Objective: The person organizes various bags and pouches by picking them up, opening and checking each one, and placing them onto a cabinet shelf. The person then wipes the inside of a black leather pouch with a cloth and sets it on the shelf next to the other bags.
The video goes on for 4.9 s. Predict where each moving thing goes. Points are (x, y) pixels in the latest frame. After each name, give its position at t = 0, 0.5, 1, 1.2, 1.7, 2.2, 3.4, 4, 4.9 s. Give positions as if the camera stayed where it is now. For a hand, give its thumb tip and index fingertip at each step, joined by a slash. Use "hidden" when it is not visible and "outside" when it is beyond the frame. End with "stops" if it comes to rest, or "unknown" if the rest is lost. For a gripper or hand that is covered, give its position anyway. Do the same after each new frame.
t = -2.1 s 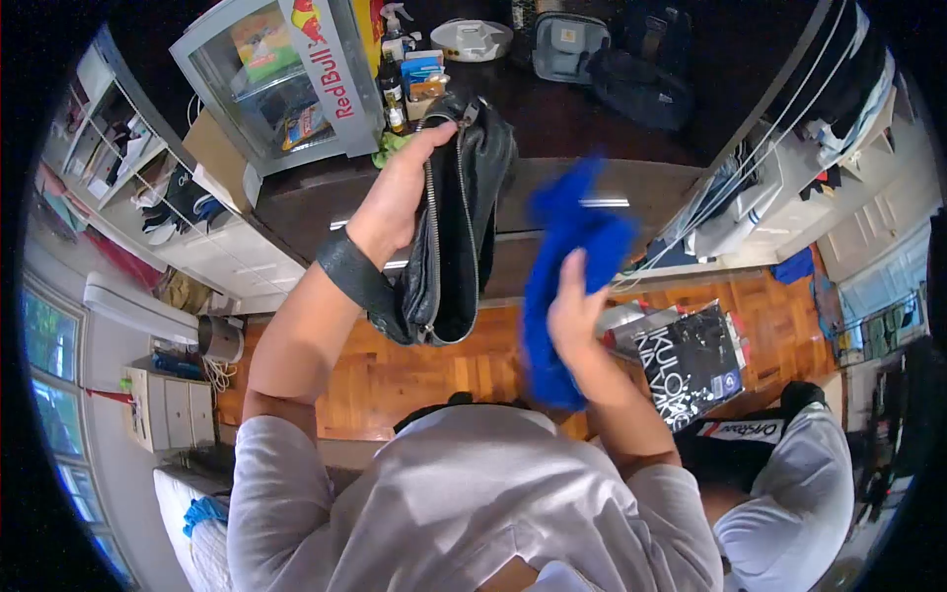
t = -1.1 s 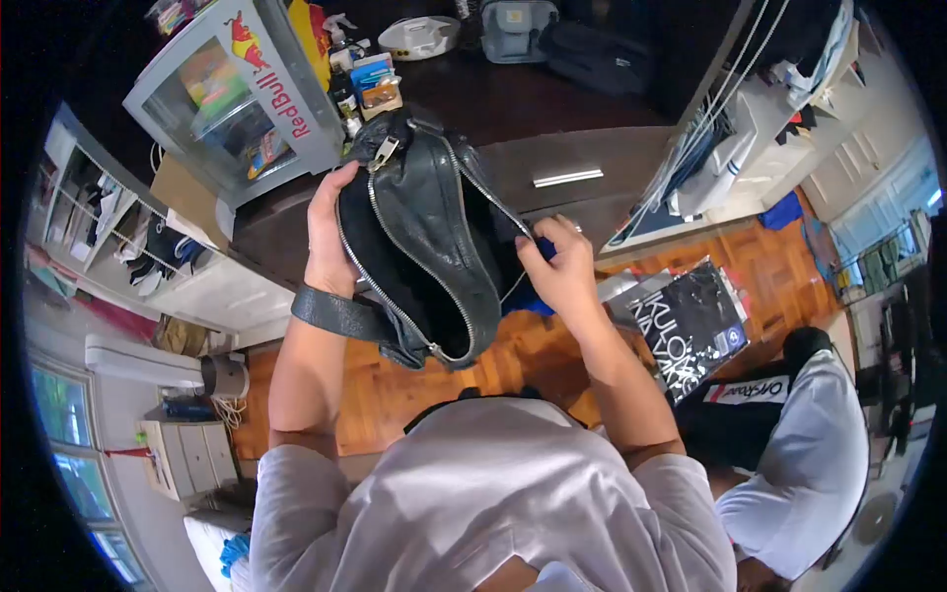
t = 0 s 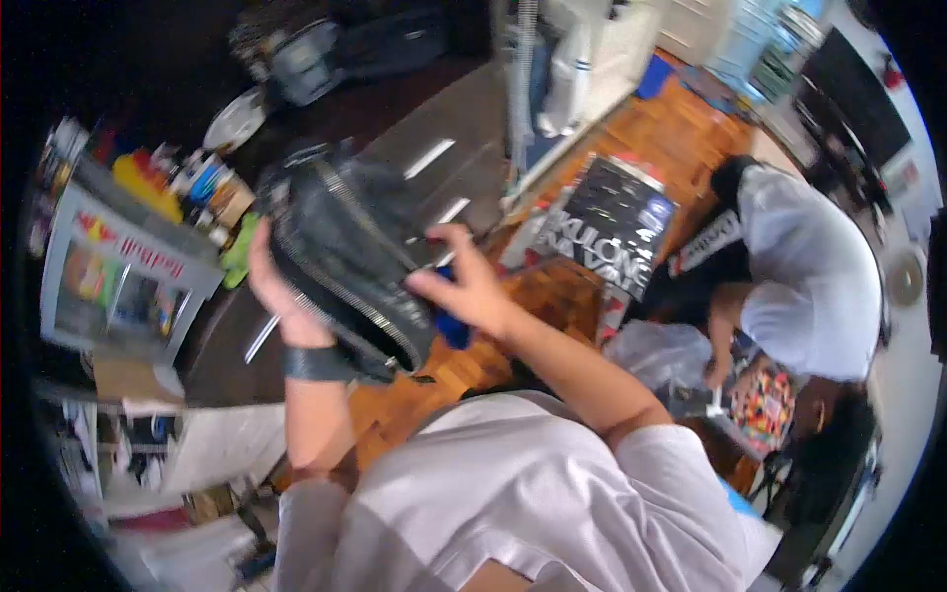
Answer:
black leather pouch: (343, 259) (382, 271) (464, 259) (474, 252) (464, 245) (482, 244) (458, 303) (514, 259) (466, 205)
blue cloth: (450, 314) (474, 320) (515, 324) (539, 309) (530, 300) (575, 266) (521, 340) (584, 298) (594, 223)
left hand: (258, 222)/(295, 193) (304, 235)/(336, 218) (412, 199)/(446, 190) (427, 191)/(460, 184) (415, 184)/(446, 179) (440, 159)/(454, 150) (416, 248)/(422, 252) (426, 260)/(435, 284) (430, 158)/(441, 165)
right hand: (415, 281)/(435, 234) (422, 285)/(436, 237) (488, 272)/(504, 236) (501, 266)/(516, 235) (497, 271)/(511, 233) (533, 208)/(524, 169) (435, 283)/(437, 231) (523, 182)/(536, 138) (571, 174)/(585, 163)

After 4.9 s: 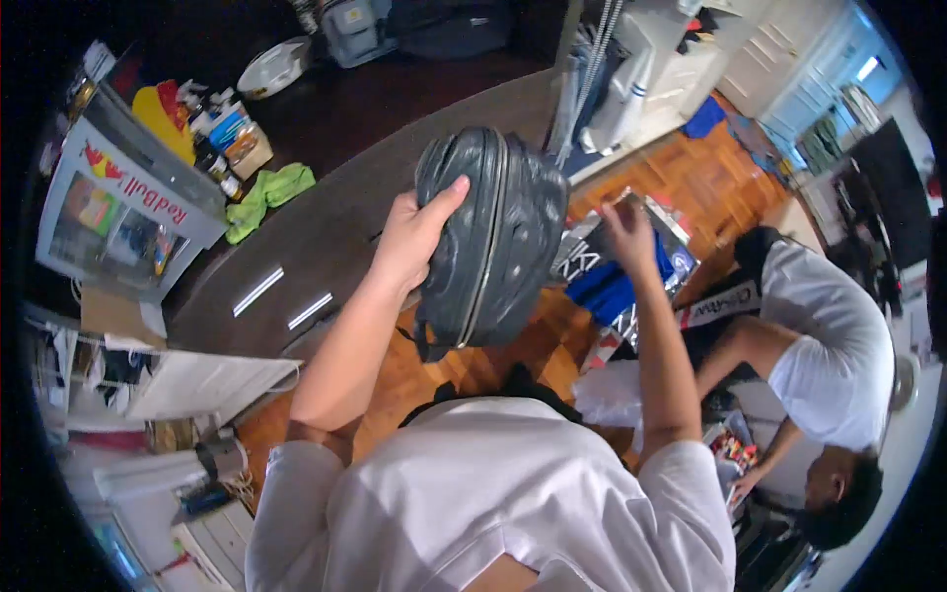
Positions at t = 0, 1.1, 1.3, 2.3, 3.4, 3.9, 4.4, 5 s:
black leather pouch: (488, 237) (424, 288) (428, 296) (383, 352) (307, 165) (400, 243) (329, 242) (316, 81)
left hand: (461, 177)/(472, 184) (446, 296)/(445, 270) (433, 321)/(436, 282) (389, 355)/(388, 268) (465, 279)/(464, 254) (382, 210)/(398, 202) (309, 200)/(346, 167) (249, 121)/(265, 104)
right hand: (604, 215)/(621, 206) (475, 291)/(472, 284) (475, 263)/(472, 261) (389, 335)/(383, 306) (209, 92)/(247, 26) (271, 146)/(303, 73) (321, 172)/(359, 134) (286, 67)/(335, 34)

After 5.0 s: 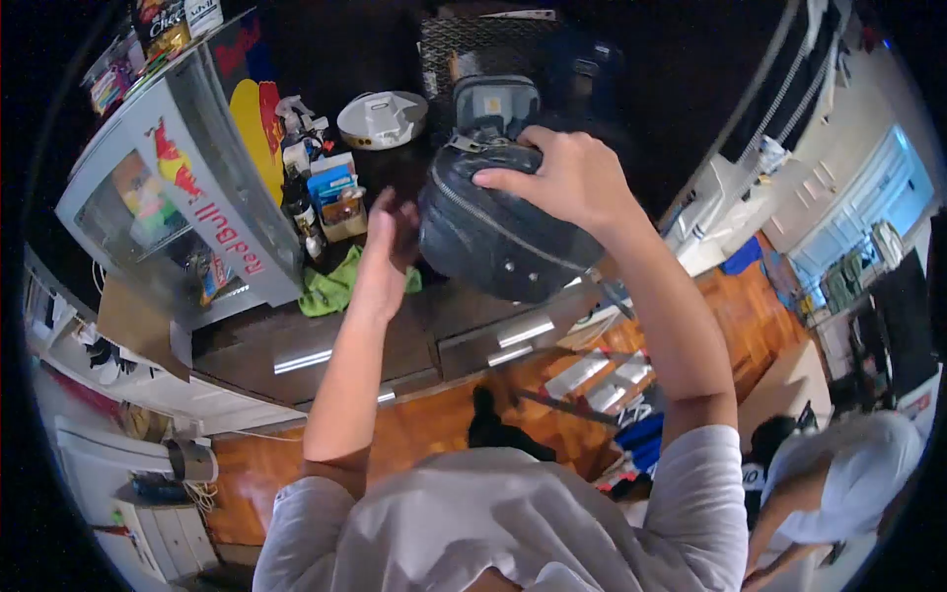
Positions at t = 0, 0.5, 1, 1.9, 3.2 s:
black leather pouch: (506, 219) (493, 196) (501, 191) (485, 202) (513, 149)
left hand: (398, 218)/(407, 193) (459, 214)/(449, 159) (450, 229)/(464, 211) (457, 198)/(466, 168) (520, 189)/(518, 132)
right hand: (484, 189)/(532, 164) (457, 182)/(457, 157) (517, 172)/(495, 178) (533, 201)/(519, 169) (581, 134)/(583, 125)

